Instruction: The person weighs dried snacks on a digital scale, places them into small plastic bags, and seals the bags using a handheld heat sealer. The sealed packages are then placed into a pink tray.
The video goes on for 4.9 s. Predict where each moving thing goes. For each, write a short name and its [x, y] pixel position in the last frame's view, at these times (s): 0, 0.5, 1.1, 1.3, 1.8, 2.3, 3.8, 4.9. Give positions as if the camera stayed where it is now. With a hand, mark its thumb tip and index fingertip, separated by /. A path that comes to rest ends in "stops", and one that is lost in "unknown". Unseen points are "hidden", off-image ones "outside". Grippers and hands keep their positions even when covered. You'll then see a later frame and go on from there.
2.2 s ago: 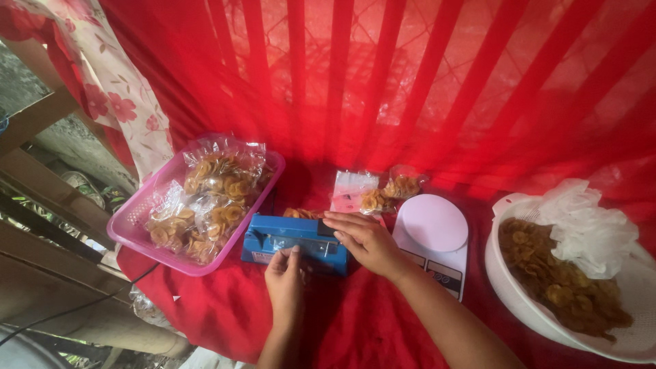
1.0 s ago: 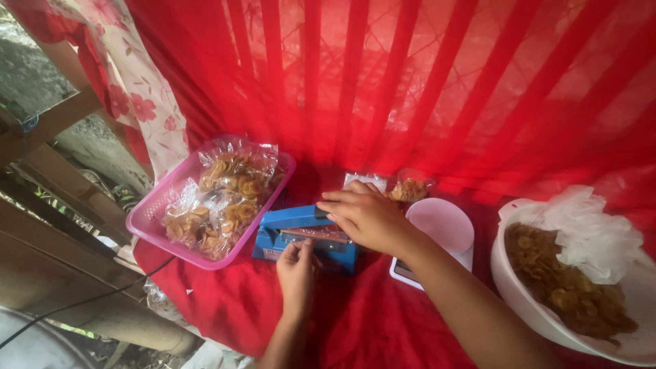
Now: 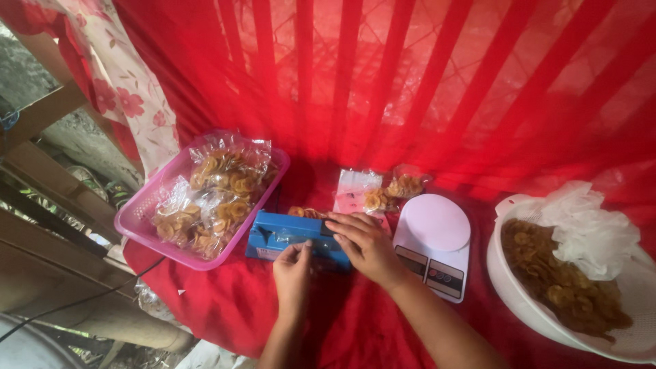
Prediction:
small clear bag filled with chips: [305, 217] [307, 216] [306, 217] [307, 217] [311, 233] [389, 209] [438, 212] hidden
left hand: [307, 242]/[312, 247] [310, 241]/[315, 247] [312, 241]/[315, 247] [312, 242]/[316, 248] [314, 235]/[321, 239] [410, 210]/[414, 218] [433, 198]/[438, 194] [356, 228]/[357, 223]
right hand: [336, 236]/[328, 222] [337, 235]/[329, 222] [337, 236]/[329, 223] [337, 236]/[328, 223] [333, 220]/[325, 205] [399, 244]/[398, 218] [461, 226]/[439, 208] [421, 233]/[414, 226]

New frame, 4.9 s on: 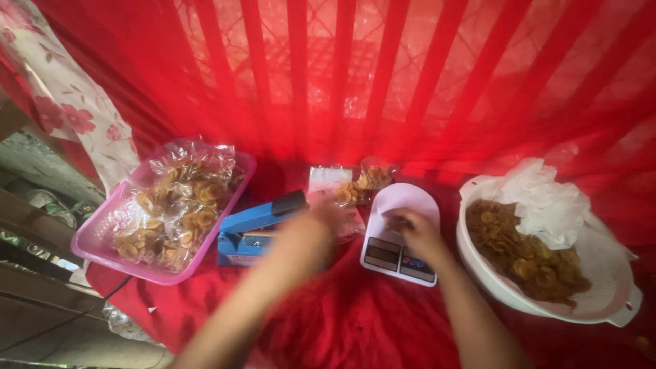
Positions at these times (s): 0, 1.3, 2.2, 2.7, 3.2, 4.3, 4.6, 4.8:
small clear plastic bag: [390, 221] [404, 193] [437, 186] [427, 188] [434, 203] [446, 201] [449, 213] [441, 210]
golden dried chip: hidden hidden hidden hidden hidden [524, 235] [478, 211] [453, 213]
left hand: [326, 224]/[327, 219] [379, 170]/[383, 171] [438, 195]/[430, 192] [419, 174]/[420, 166] [424, 190]/[429, 183] [437, 215]/[452, 206] [448, 219]/[463, 209] [444, 224]/[454, 210]
right hand: [392, 223]/[385, 216] [437, 178]/[430, 176] [444, 179]/[447, 172] [446, 189]/[440, 177] [442, 196]/[440, 184] [535, 240]/[529, 235] [485, 216]/[471, 208] [465, 213]/[458, 210]

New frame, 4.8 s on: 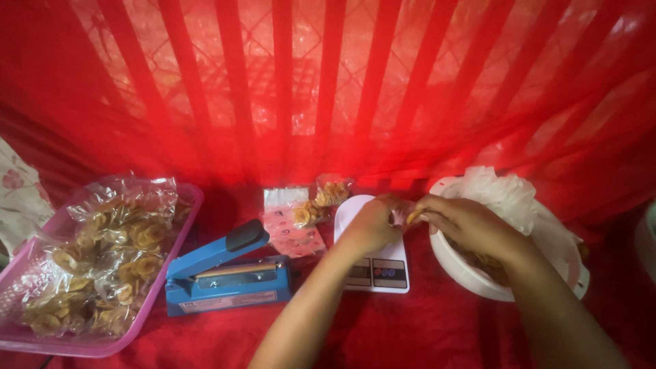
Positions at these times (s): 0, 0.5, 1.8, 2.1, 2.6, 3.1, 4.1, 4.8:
left hand: [405, 230]/[412, 215] [391, 219]/[403, 195] [389, 225]/[397, 201] [396, 231]/[410, 206] [390, 229]/[404, 204] [386, 226]/[396, 203] [391, 230]/[400, 205] [389, 222]/[395, 200]
right hand: [423, 217]/[415, 215] [461, 215]/[466, 215] [463, 243]/[461, 236] [465, 231]/[458, 219] [444, 214]/[437, 206] [492, 232]/[486, 223] [454, 212]/[452, 210] [461, 222]/[456, 221]

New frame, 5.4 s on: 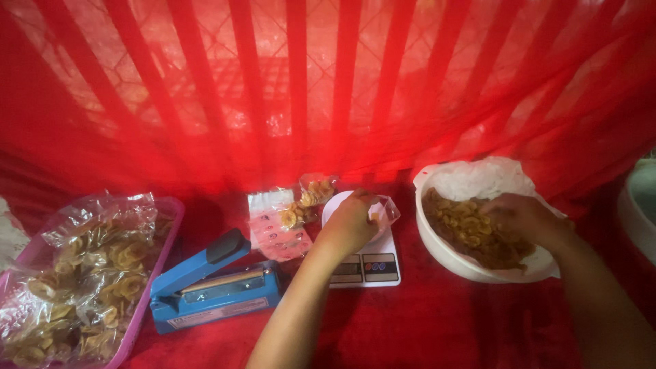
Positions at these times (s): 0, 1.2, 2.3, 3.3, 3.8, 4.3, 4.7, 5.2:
small clear plastic bag: [384, 213] [397, 223] [387, 216] [394, 221] stops
golden dried chip: hidden hidden hidden [450, 201] [409, 195] hidden hidden hidden
left hand: [375, 221]/[380, 199] [400, 229]/[399, 219] [380, 220]/[382, 202] [384, 216]/[386, 208] [384, 213]/[389, 206] [386, 224]/[386, 208] [382, 220]/[384, 203] [384, 216]/[385, 212]
right hand: [494, 221]/[487, 214] [414, 223]/[400, 226] [463, 227]/[456, 217] [454, 201]/[451, 201] [428, 207]/[406, 197] [436, 225]/[424, 211] [475, 213]/[469, 214] [471, 210]/[465, 205]

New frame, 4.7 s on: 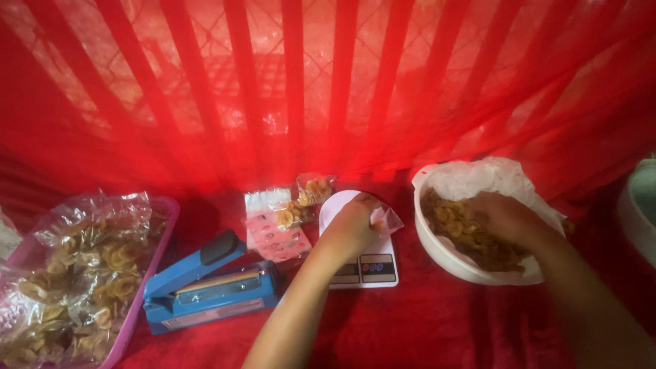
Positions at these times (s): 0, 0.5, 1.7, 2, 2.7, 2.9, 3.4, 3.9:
small clear plastic bag: [386, 220] [389, 224] [396, 229] [395, 228] [388, 221] [393, 224] [398, 229] [392, 223]
golden dried chip: hidden hidden [463, 213] [412, 215] hidden hidden hidden hidden
left hand: [379, 222]/[381, 204] [381, 218]/[382, 213] [385, 234]/[392, 215] [387, 228]/[393, 213] [378, 227]/[383, 207] [384, 228]/[387, 211] [403, 238]/[390, 226] [385, 229]/[387, 208]
right hand: [473, 214]/[467, 215] [469, 212]/[463, 206] [470, 206]/[465, 203] [424, 223]/[411, 211] [454, 205]/[456, 213] [454, 203]/[452, 203] [429, 200]/[421, 194] [442, 218]/[442, 215]

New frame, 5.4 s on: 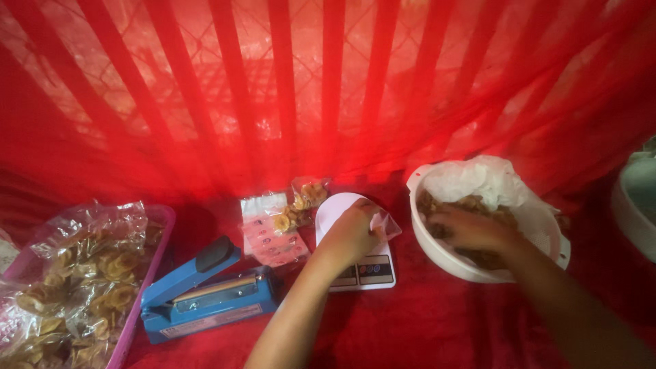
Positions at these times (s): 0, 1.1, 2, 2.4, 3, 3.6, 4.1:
small clear plastic bag: [385, 227] [389, 228] [376, 217] [377, 219] [386, 225] [388, 223] [397, 228]
golden dried chip: hidden hidden hidden hidden [454, 208] [398, 201] [400, 205]
left hand: [380, 227]/[382, 211] [381, 231]/[384, 215] [369, 226]/[371, 203] [366, 227]/[372, 203] [378, 232]/[383, 209] [393, 215]/[397, 207] [397, 223]/[399, 215]
right hand: [443, 246]/[427, 230] [463, 221]/[463, 216] [424, 215]/[415, 206] [474, 215]/[466, 206] [459, 205]/[449, 195] [404, 213]/[396, 193] [404, 216]/[399, 195]

